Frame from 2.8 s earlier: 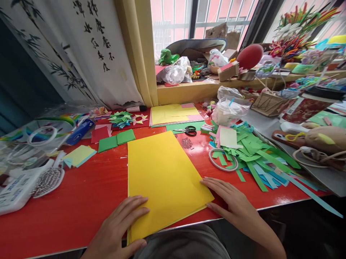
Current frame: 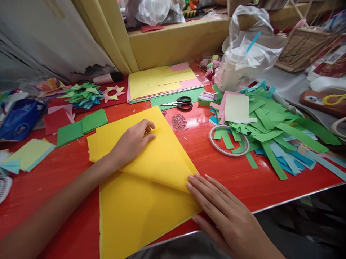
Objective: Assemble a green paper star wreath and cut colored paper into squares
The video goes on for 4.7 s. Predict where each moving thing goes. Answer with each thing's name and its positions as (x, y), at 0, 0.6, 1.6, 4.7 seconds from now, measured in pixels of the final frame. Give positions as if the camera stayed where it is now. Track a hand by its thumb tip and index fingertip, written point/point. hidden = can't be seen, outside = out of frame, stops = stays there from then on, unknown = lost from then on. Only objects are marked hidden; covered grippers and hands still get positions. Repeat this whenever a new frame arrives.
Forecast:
yellow paper sheet: (149, 151) (149, 151) (152, 145) (148, 149)
left hand: (154, 134)/(153, 130) (155, 133)/(154, 131) (154, 132)/(155, 131) (154, 208)/(164, 175)
right hand: (195, 213)/(187, 186) (194, 206)/(187, 183) (193, 206)/(185, 183) (205, 223)/(193, 202)

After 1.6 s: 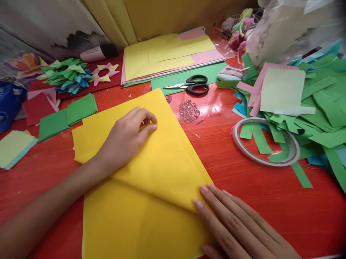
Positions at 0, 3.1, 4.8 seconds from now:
yellow paper sheet: (149, 147) (144, 151) (134, 172)
left hand: (153, 126)/(155, 124) (152, 231)/(165, 188) (112, 209)/(124, 190)
right hand: (206, 236)/(196, 203) outside/(207, 233) (191, 89)/(187, 88)

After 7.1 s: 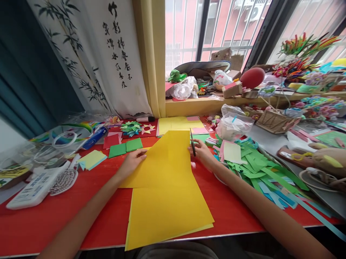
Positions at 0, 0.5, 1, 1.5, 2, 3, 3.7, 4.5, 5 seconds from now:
yellow paper sheet: (165, 164) (157, 158) (139, 125) (143, 124) (148, 122) (147, 120) (146, 118) (146, 120) (147, 121)
black-handled scissors: (192, 145) (195, 141) (173, 177) (173, 175) (173, 174) (173, 174) stops
left hand: (148, 154)/(149, 152) (140, 151)/(138, 153) (111, 136)/(111, 141) (114, 138)/(113, 143) stops
right hand: (189, 148)/(191, 140) (191, 142)/(191, 139) (168, 182)/(165, 179) (171, 177)/(162, 173) (171, 177)/(162, 173) (173, 178)/(162, 173) (172, 178)/(163, 175) (169, 178)/(165, 177) (169, 177)/(164, 178)

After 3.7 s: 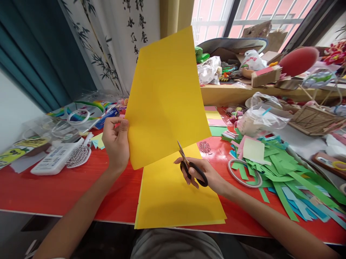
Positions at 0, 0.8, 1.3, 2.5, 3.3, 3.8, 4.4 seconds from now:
yellow paper sheet: (165, 98) (164, 100) (165, 102) (168, 109) (170, 113) (173, 118) (175, 120)
left hand: (127, 119)/(126, 125) (127, 120)/(126, 125) (128, 119)/(126, 125) (133, 121)/(131, 127) (136, 123)/(134, 128) (140, 125)/(138, 130) (141, 125)/(140, 131)
right hand: (188, 168)/(176, 163) (185, 168)/(178, 166) (184, 167)/(177, 167) (185, 167)/(177, 163) (184, 165)/(178, 163) (185, 164)/(180, 166) (186, 164)/(188, 172)

